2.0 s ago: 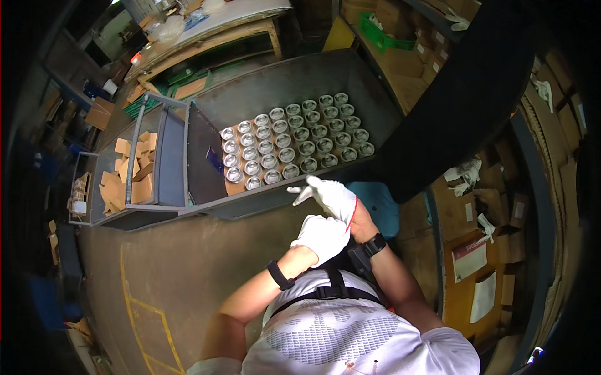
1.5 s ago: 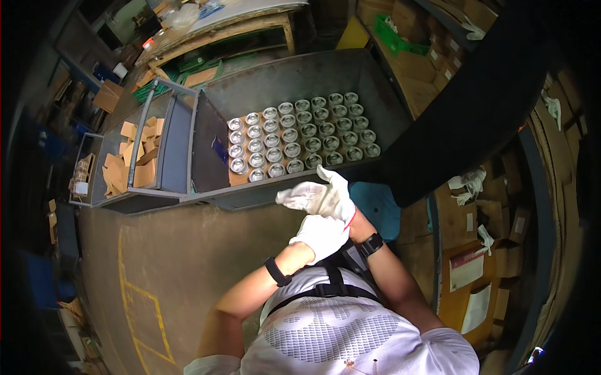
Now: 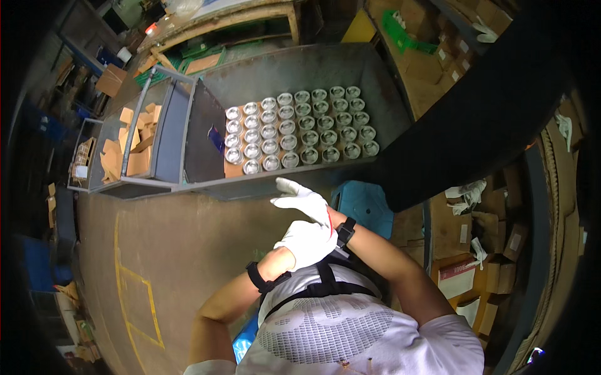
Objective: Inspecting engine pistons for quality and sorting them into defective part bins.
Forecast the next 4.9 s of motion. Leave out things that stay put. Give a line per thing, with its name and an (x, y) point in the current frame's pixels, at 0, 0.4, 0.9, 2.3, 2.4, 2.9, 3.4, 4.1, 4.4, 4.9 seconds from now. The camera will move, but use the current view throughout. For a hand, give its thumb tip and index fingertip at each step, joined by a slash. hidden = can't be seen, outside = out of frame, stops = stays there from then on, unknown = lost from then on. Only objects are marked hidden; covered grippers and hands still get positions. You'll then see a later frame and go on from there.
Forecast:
silver engine piston: (251, 167) (251, 167) (251, 167) (251, 167) (251, 167) (251, 167) (251, 167) (255, 168) (251, 161) (217, 146)
left hand: (330, 238)/(324, 236) (308, 228)/(306, 224) (172, 164)/(169, 165) (183, 178)/(186, 190) (181, 180)/(184, 191) (181, 183)/(182, 191) (173, 191)/(171, 193) (180, 183)/(181, 191) (184, 174)/(188, 184) (181, 174)/(188, 186)
right hand: (279, 203)/(281, 180) (273, 201)/(269, 195) (299, 88)/(296, 88) (267, 198)/(271, 199) (267, 200)/(270, 202) (270, 205)/(273, 206) (253, 196)/(256, 196) (264, 182)/(267, 182) (261, 170)/(264, 173) (222, 169)/(232, 169)

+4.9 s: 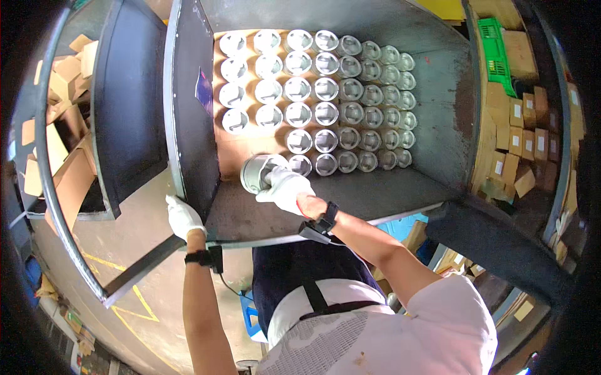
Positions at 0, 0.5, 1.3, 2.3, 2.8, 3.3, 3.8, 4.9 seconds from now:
silver engine piston: (263, 174) (277, 238) (243, 247) (268, 261) (270, 216) (285, 202) (305, 197) (312, 212)
left hand: (167, 195)/(178, 202) (258, 238)/(252, 205) (187, 208)/(226, 155) (223, 259)/(291, 194) (294, 240)/(242, 194) (251, 202)/(271, 172) (268, 189)/(273, 157) (313, 256)/(302, 186)
right hand: (260, 199)/(269, 187) (283, 272)/(289, 257) (332, 308)/(318, 311) (303, 303)/(298, 300) (313, 239)/(310, 217) (314, 230)/(309, 206) (345, 199)/(326, 193) (348, 216)/(322, 203)

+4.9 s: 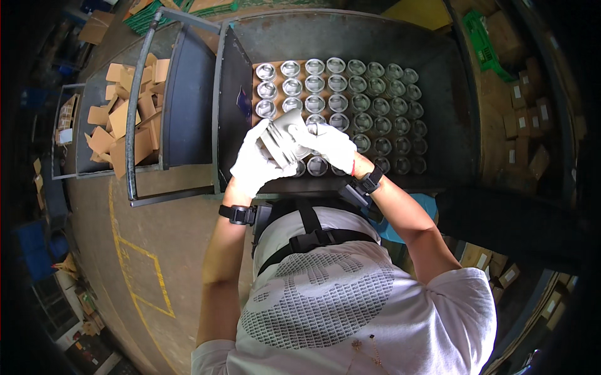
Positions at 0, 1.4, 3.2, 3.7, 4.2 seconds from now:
silver engine piston: (285, 140) (297, 145) (228, 110) (243, 108) (247, 110)
left hand: (274, 151)/(280, 124) (277, 132)/(285, 129) (210, 129)/(206, 118) (216, 115)/(236, 105) (221, 120)/(230, 111)
right hand: (302, 134)/(294, 138) (305, 124)/(296, 119) (235, 135)/(241, 123) (258, 135)/(256, 123) (258, 135)/(260, 130)

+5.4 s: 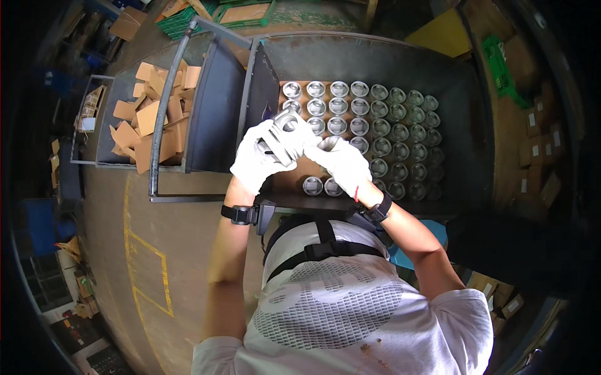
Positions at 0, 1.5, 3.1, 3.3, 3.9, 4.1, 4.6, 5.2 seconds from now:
silver engine piston: (285, 138) (317, 151) (316, 145) (322, 140) (321, 134) (322, 135) (324, 132) (268, 111)
left hand: (286, 140)/(291, 127) (311, 156)/(316, 124) (313, 140)/(318, 131) (326, 165)/(329, 142) (324, 148)/(330, 143) (329, 154)/(329, 146) (331, 153)/(324, 143) (271, 131)/(271, 112)
right hand: (307, 152)/(315, 158) (328, 161)/(326, 162) (335, 154)/(331, 153) (343, 138)/(340, 134) (343, 129)/(342, 121) (346, 128)/(342, 121) (339, 118)/(330, 108) (323, 113)/(328, 111)

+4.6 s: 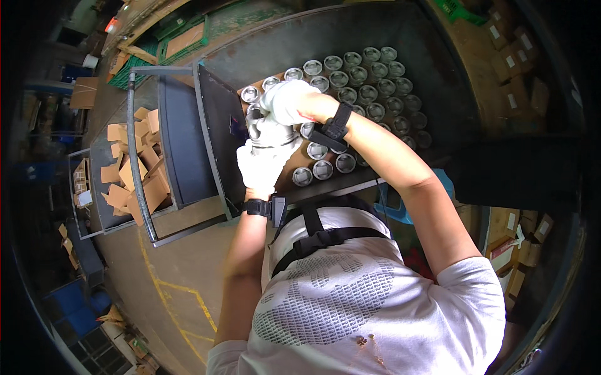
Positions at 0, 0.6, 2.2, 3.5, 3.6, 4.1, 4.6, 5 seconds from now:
silver engine piston: (271, 128) (216, 131) (214, 134) (232, 136) (235, 139) (265, 136) (278, 164) (275, 154)
left hand: (288, 145)/(278, 139) (225, 148)/(221, 130) (202, 160)/(209, 132) (253, 144)/(239, 140) (257, 151)/(240, 149) (291, 157)/(272, 138) (266, 164)/(260, 132) (234, 140)/(248, 120)
right hand: (277, 110)/(265, 105) (255, 114)/(264, 108) (283, 132)/(287, 127) (279, 135)/(292, 131) (275, 134)/(284, 121) (280, 139)/(286, 135) (290, 157)/(290, 150) (286, 132)/(283, 126)

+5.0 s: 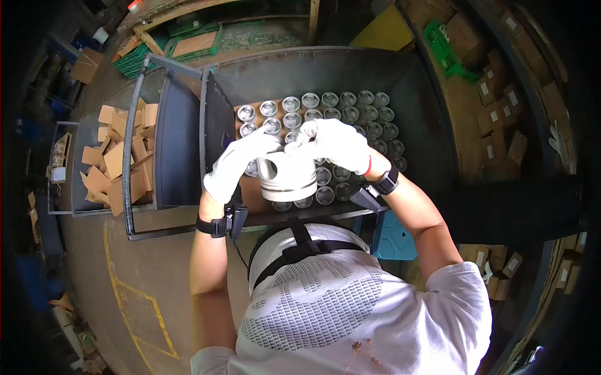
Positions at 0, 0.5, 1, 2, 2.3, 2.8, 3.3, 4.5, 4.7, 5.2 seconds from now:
silver engine piston: (287, 174) (283, 183) (254, 151) (256, 146) (245, 142) (241, 144) (238, 136) (232, 137) (233, 137) (239, 144)
left hand: (254, 153)/(268, 138) (282, 177)/(281, 172) (240, 137)/(243, 139) (242, 130)/(239, 131) (234, 126)/(230, 128) (230, 128)/(226, 131) (234, 119)/(228, 131) (218, 131)/(219, 128) (217, 129)/(221, 127) (221, 132)/(225, 131)
right hand: (302, 157)/(299, 151) (296, 162)/(288, 162) (290, 155)/(289, 136) (283, 192)/(283, 179) (296, 191)/(303, 186) (298, 192)/(305, 186) (304, 192)/(309, 186) (310, 193)/(316, 187) stops

